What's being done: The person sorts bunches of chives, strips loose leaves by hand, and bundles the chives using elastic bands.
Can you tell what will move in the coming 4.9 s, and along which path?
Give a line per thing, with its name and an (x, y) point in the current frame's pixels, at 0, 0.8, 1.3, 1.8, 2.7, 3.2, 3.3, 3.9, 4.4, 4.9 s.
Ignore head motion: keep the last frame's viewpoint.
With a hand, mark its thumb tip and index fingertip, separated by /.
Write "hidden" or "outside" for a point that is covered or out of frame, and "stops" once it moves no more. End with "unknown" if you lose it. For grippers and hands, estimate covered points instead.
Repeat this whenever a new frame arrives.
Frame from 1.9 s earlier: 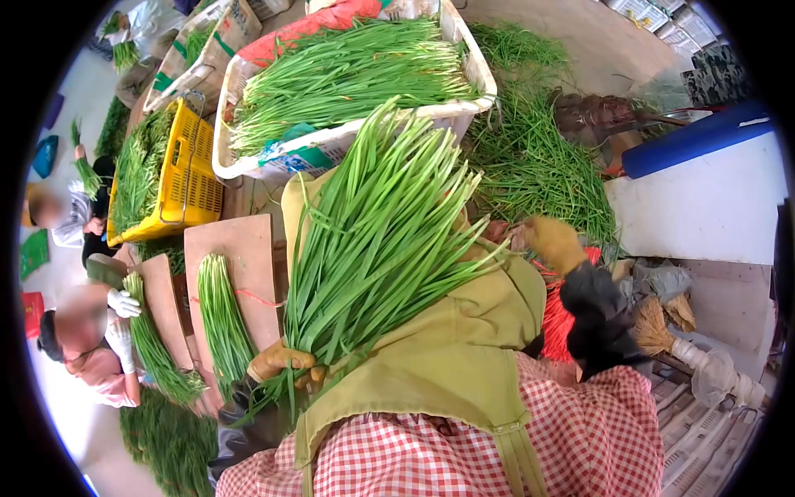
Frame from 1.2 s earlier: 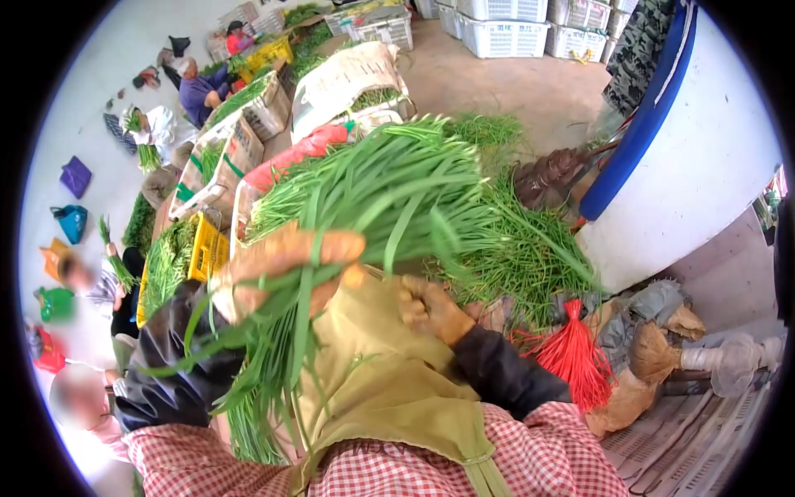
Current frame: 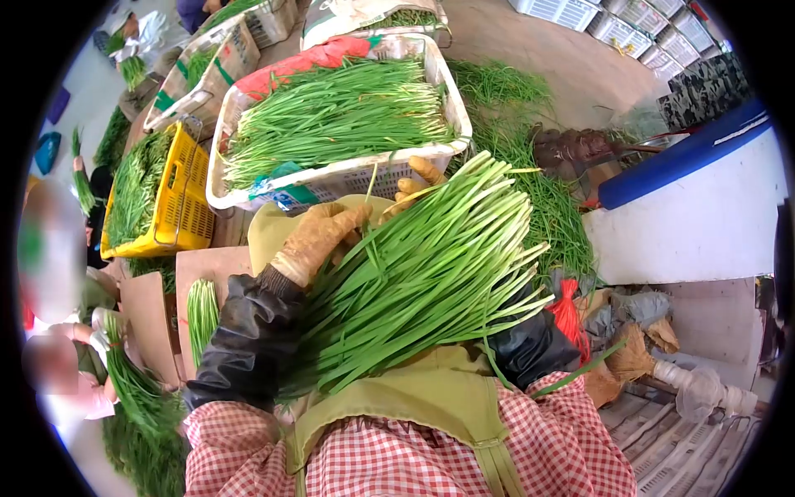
bunch of green chives: (416, 273) (442, 268) (426, 293) (416, 273) (400, 264) (413, 278) (430, 290) (424, 282) (415, 295) (602, 130)
left hand: (363, 207)/(367, 225) (409, 267)/(438, 265) (404, 279)/(432, 278) (364, 270)/(402, 266) (346, 235)/(389, 235) (391, 266)/(424, 264) (414, 282)/(437, 286) (426, 226)/(433, 234) (446, 221)/(454, 213) (320, 133)/(363, 159)

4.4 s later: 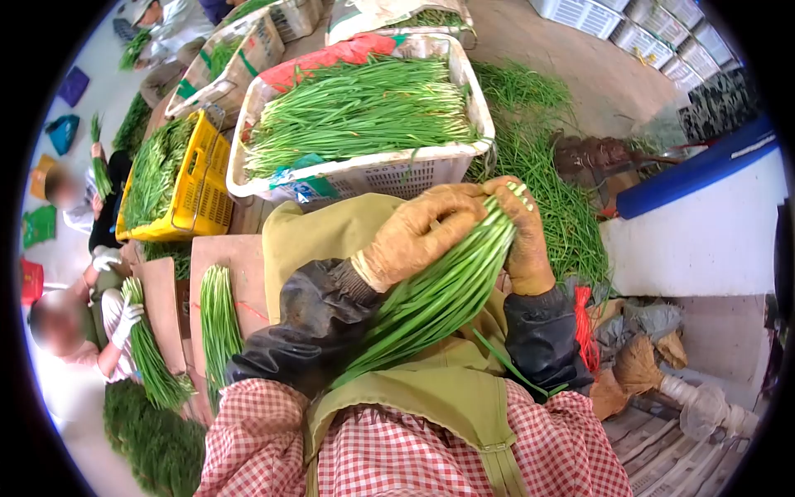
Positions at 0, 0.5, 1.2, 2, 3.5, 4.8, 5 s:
bunch of green chives: (432, 288) (622, 136) (369, 107) (364, 113) (382, 122) (392, 120) (391, 121)
left hand: (467, 216)/(475, 209) (347, 122)/(387, 152) (378, 155)/(409, 156) (360, 157)/(389, 155) (422, 189)/(427, 189) (423, 197)/(431, 198) (423, 193)/(433, 194)
right hand: (508, 189)/(495, 184) (682, 34)/(683, 26) (389, 197)/(379, 181) (384, 158)/(387, 155) (410, 164)/(414, 195) (433, 50)/(453, 61) (461, 124)/(475, 142)

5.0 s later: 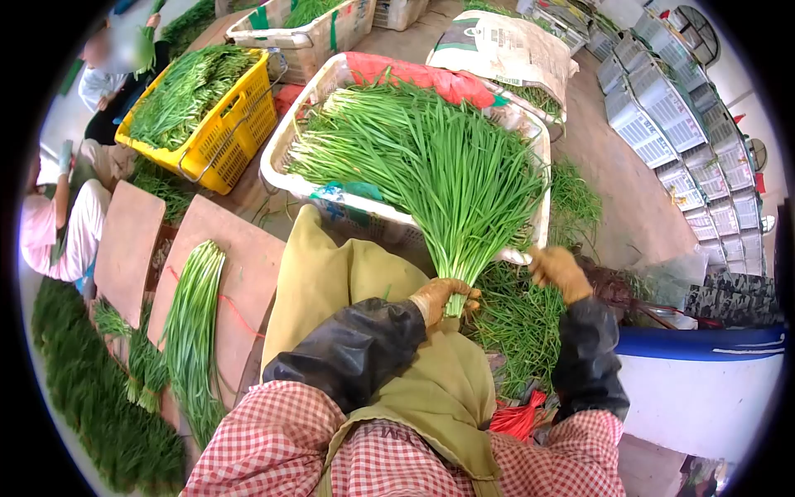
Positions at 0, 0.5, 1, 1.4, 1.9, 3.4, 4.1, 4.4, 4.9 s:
bunch of green chives: (470, 199) (450, 213) (452, 205) (483, 218) (431, 321) (379, 323) (404, 322) (404, 313) (416, 398)
left hand: (467, 286)/(472, 288) (471, 293)/(477, 296) (467, 296)/(473, 299) (458, 292)/(458, 287) (313, 298)/(342, 268) (285, 331)/(293, 296) (296, 330)/(299, 297) (297, 331)/(299, 298) (310, 350)/(358, 343)
right hand: (533, 243)/(535, 263) (421, 150)/(422, 157) (463, 122)/(468, 126) (523, 166)/(521, 154) (506, 379)/(511, 371) (355, 370)/(337, 359) (572, 358)/(576, 351) (564, 338)/(564, 328) (539, 288)/(498, 238)

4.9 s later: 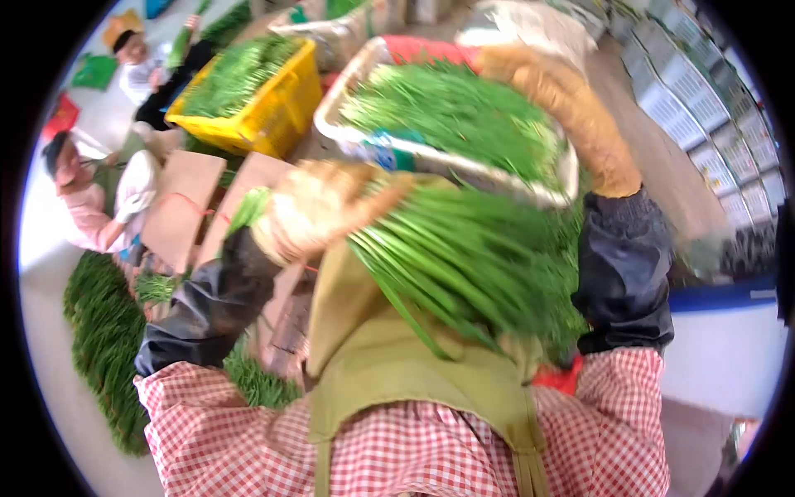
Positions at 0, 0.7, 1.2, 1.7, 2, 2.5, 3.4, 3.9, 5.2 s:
bunch of green chives: (453, 255) (498, 206) (410, 132) (454, 264) (450, 261) (453, 252) (403, 262) (398, 270) (392, 277)
left hand: (356, 204)/(400, 181) (422, 174)/(412, 152) (406, 185)/(424, 128) (483, 216)/(479, 200) (470, 198)/(475, 234) (471, 184)/(471, 198) (434, 215)/(442, 227) (429, 219)/(438, 203) (407, 205)/(405, 207)
right hand: (527, 87)/(497, 75) (532, 146)/(462, 144) (536, 108)/(469, 74) (571, 214)/(522, 192) (578, 188)/(533, 171) (535, 176)/(500, 168) (488, 179)/(468, 151) (482, 189)/(470, 151) (421, 236)/(427, 235)

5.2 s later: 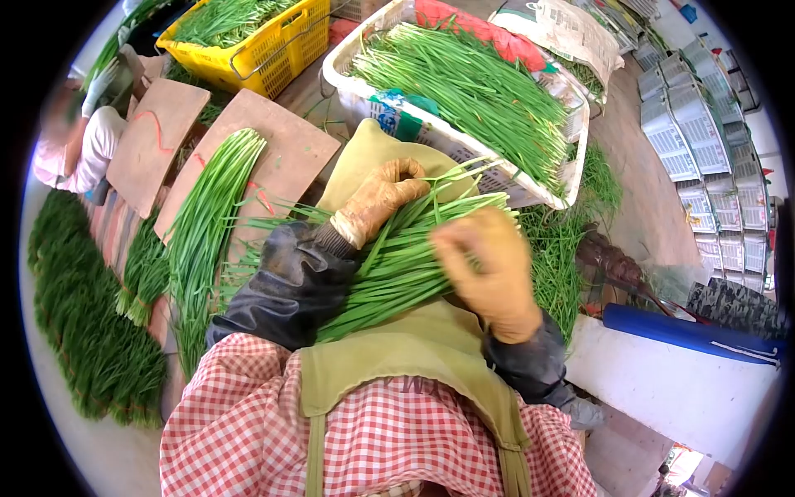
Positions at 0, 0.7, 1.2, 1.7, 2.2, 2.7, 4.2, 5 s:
bunch of green chives: (395, 263) (405, 264) (409, 260) (405, 257) (422, 253) (428, 264) (450, 255) (447, 258)
left hand: (426, 187)/(422, 188) (427, 186)/(425, 187) (428, 183)/(429, 187) (423, 180)/(422, 185) (437, 193)/(433, 189) (450, 223)/(431, 216) (452, 221)/(444, 211) (454, 224)/(450, 218)
right hand: (451, 235)/(457, 234) (463, 189)/(461, 168) (481, 181)/(484, 190) (454, 171)/(447, 186) (552, 187)/(550, 184) (498, 235)/(510, 216) (557, 224)/(546, 229) (548, 229)/(531, 221)

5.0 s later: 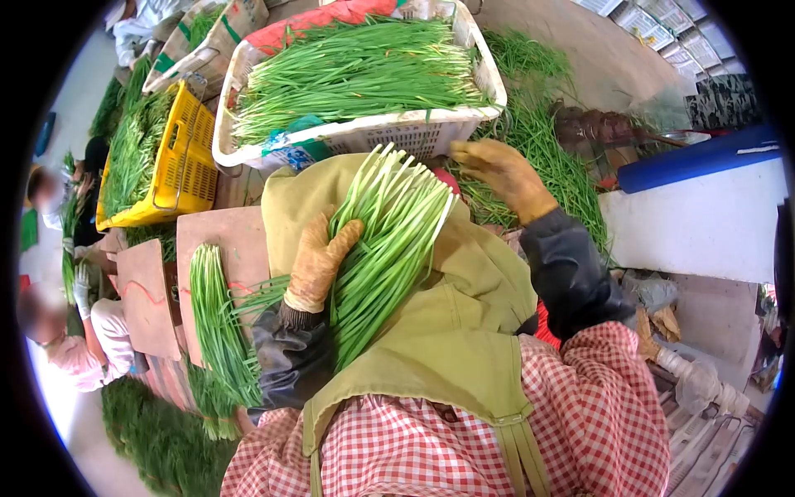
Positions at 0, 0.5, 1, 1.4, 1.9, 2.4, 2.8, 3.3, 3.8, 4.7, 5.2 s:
bunch of green chives: (379, 255) (380, 254) (376, 255) (376, 254) (378, 255) (376, 254) (382, 259) (326, 250) (235, 247) (266, 280) (238, 357)
left hand: (359, 223)/(360, 216) (354, 220)/(349, 201) (350, 220)/(346, 202) (355, 219)/(355, 212) (354, 220)/(349, 212) (350, 214)/(344, 199) (375, 230)/(351, 196) (349, 279)/(322, 222) (211, 260)/(255, 211) (297, 270)/(250, 197) (198, 235)/(238, 198)
right hand: (473, 151)/(455, 155) (430, 180)/(426, 168) (450, 141)/(450, 145) (403, 165)/(396, 175) (449, 132)/(441, 145) (432, 177)/(425, 185) (453, 127)/(417, 130) (367, 70)/(310, 95) (261, 83)/(264, 85) (201, 195)/(192, 165) (154, 235)/(162, 196)

